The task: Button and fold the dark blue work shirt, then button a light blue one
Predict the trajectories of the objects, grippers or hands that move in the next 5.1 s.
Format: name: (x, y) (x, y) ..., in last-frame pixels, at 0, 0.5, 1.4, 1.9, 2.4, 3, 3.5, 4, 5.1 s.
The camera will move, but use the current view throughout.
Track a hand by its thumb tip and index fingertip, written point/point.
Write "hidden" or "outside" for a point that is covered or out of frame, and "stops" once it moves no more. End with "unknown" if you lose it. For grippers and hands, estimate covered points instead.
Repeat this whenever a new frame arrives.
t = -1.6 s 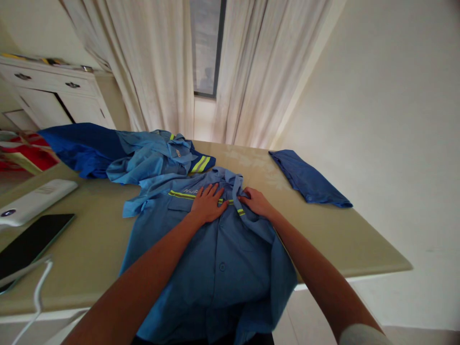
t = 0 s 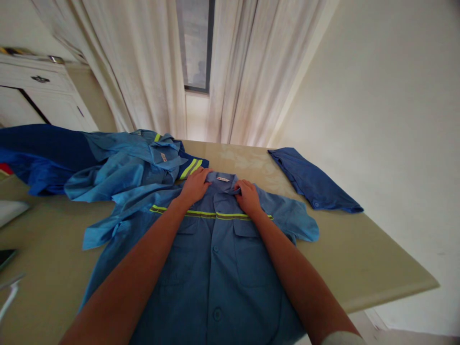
blue short-sleeved work shirt with yellow chest stripe: (212, 257) (211, 258) (212, 257) (213, 254) (217, 235) (220, 243) stops
left hand: (209, 182)/(212, 173) (202, 181)/(206, 181) (204, 180)/(209, 181) (211, 185)/(209, 182) (214, 166)/(210, 157) (210, 176)/(210, 170) unknown
right hand: (238, 192)/(234, 191) (237, 190)/(237, 189) (237, 187)/(238, 187) (231, 185)/(236, 175) (229, 166)/(232, 159) (218, 193)/(217, 189) (212, 192)/(214, 181) (215, 189)/(221, 189) (205, 216)/(206, 203)

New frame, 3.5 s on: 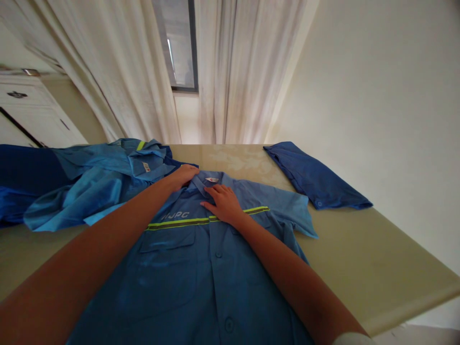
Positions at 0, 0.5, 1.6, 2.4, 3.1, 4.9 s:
blue short-sleeved work shirt with yellow chest stripe: (213, 261) (212, 260) (212, 261) (209, 268) (213, 249) (215, 248)
right hand: (201, 201)/(203, 188) (204, 198)/(212, 196) (194, 231)/(195, 214) (194, 233)/(193, 216) (208, 203)/(217, 187) unknown

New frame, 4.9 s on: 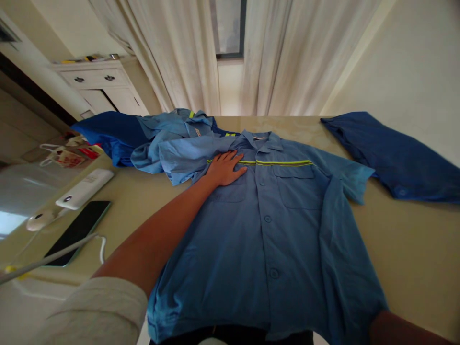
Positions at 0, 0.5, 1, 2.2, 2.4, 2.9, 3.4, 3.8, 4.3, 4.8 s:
left hand: (247, 168)/(243, 155) (243, 165)/(242, 158) (254, 174)/(259, 174) (261, 179)/(261, 183) (259, 180)/(260, 183) (259, 180)/(260, 184) (260, 181)/(262, 183) (260, 182)/(261, 186) (257, 182)/(261, 183) (263, 181)/(262, 182)

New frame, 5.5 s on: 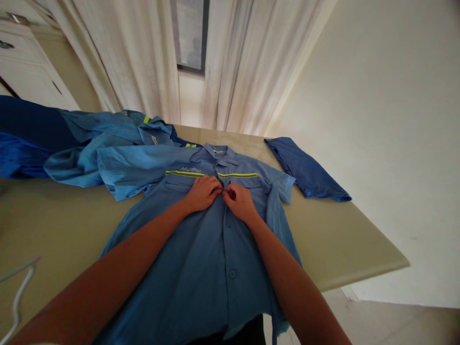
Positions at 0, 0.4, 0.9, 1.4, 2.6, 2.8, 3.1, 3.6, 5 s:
blue short-sleeved work shirt with yellow chest stripe: (218, 222) (218, 222) (220, 220) (217, 213) stops
left hand: (221, 191)/(221, 192) (219, 190)/(220, 191) (223, 192)/(222, 192) (220, 178)/(222, 177) (224, 202)/(221, 204) (225, 201)/(220, 204) (224, 201)/(219, 204) (223, 202)/(219, 206) (223, 204)/(228, 207)
right hand: (225, 194)/(226, 196) (224, 193)/(225, 195) (229, 188)/(231, 185) (226, 200)/(226, 198) (232, 199)/(233, 199) (231, 198)/(231, 200) (231, 201)/(231, 202) (230, 201)/(230, 203) (231, 226)/(231, 226)

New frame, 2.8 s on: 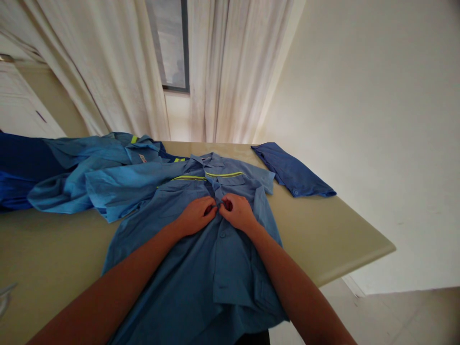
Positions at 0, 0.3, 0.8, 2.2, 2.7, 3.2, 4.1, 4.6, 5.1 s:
left hand: (216, 210)/(212, 214) (216, 210)/(210, 214) (215, 211)/(210, 216) (215, 213)/(221, 215) (220, 224)/(224, 222) (221, 225)/(225, 225) (221, 229)/(223, 230) (219, 221)/(219, 220) (221, 225)/(218, 230)
right hand: (222, 207)/(223, 208) (222, 209)/(223, 210) (221, 209)/(222, 211) (224, 235)/(225, 235) (224, 236)/(225, 234) (225, 238)/(225, 233) (226, 237)/(221, 237) (223, 230)/(221, 232) (223, 231)/(224, 233)

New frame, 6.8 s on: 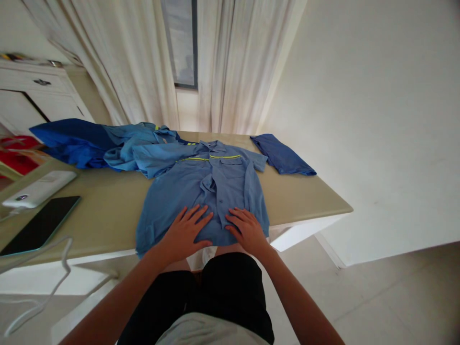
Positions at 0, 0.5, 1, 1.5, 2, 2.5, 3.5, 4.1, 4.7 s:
left hand: (208, 230)/(214, 211) (201, 235)/(214, 232) (216, 187)/(213, 176) (213, 172)/(212, 167) (209, 172)/(212, 168) (209, 174)/(214, 167) (212, 170)/(214, 170) stops
right hand: (226, 227)/(223, 216) (239, 227)/(231, 230) (236, 215)/(239, 197) (219, 184)/(226, 175) (213, 177)/(215, 169) (221, 171)/(220, 168) (217, 170)/(215, 169) stops

